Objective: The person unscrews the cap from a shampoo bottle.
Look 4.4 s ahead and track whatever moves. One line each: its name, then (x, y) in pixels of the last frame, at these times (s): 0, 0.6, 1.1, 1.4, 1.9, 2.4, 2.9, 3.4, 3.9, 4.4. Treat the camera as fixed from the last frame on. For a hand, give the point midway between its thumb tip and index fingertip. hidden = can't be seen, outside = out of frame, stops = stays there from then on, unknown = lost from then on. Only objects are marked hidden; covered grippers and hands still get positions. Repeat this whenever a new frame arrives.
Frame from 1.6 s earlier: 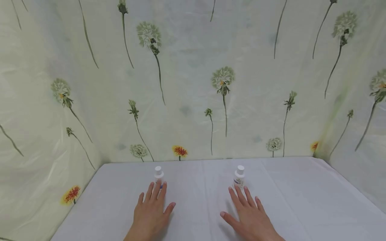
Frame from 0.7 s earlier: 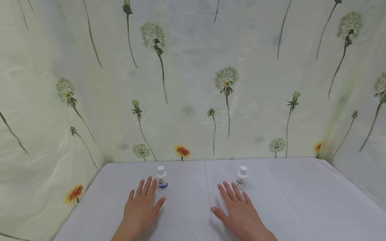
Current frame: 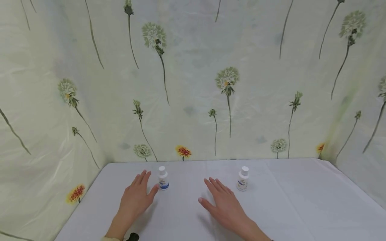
left hand: (163, 177) (162, 176) (162, 175) (163, 174) (165, 171) (165, 170) (166, 169) (169, 167) stops
right hand: (209, 186) (202, 185) (195, 183) (192, 182) (187, 181) (184, 178) (181, 178) (177, 177) (174, 177) (171, 177)

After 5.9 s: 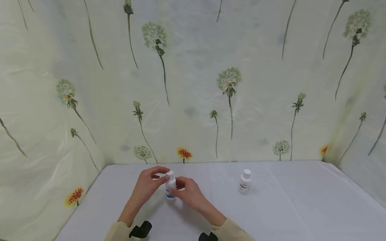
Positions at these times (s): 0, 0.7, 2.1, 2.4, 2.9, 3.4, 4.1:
small white bottle with blue label: (171, 187) (181, 191) (200, 198) (204, 201) (207, 207) (213, 206) (214, 207)
white screw cap: (170, 174) (179, 175) (198, 184) (201, 186) (204, 192) (209, 195) (209, 196)
left hand: (178, 171) (188, 174) (207, 181) (211, 183) (213, 189) (220, 192) (221, 193)
right hand: (177, 184) (187, 187) (205, 192) (208, 195) (212, 200) (218, 201) (218, 201)

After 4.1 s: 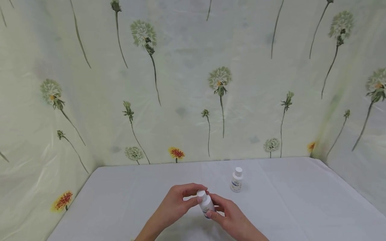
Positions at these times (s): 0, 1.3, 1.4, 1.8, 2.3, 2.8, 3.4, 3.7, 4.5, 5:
left hand: (213, 191) (209, 192) (209, 193) (208, 194) (208, 193) (208, 194) (208, 194) (209, 193) (207, 196) (207, 195)

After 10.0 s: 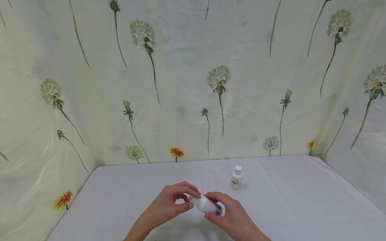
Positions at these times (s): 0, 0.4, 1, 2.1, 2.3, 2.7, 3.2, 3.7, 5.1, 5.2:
white screw cap: (194, 199) (193, 199) (194, 198) (193, 199) (193, 199) (193, 199) (193, 199) (189, 195) (184, 196) (183, 196)
left hand: (204, 198) (205, 196) (206, 196) (205, 197) (206, 198) (203, 199) (204, 197) (200, 194) (195, 194) (194, 195)

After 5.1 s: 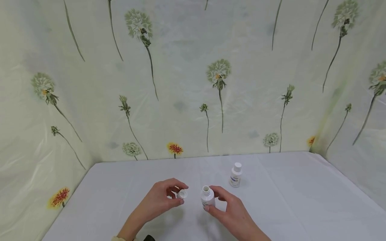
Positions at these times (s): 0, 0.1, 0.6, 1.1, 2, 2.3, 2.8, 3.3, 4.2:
small white bottle with blue label: (207, 198) (208, 198) (209, 196) (206, 196) (192, 188) (186, 186) (181, 184) (173, 183) (169, 180)
white screw cap: (182, 194) (181, 194) (179, 194) (176, 193) (164, 185) (161, 184) (156, 185) (152, 185) (148, 184)
left hand: (194, 193) (193, 193) (190, 193) (187, 192) (175, 183) (172, 183) (166, 183) (162, 182) (158, 183)
right hand: (211, 194) (211, 194) (212, 192) (209, 192) (198, 183) (192, 182) (187, 179) (180, 178) (176, 176)

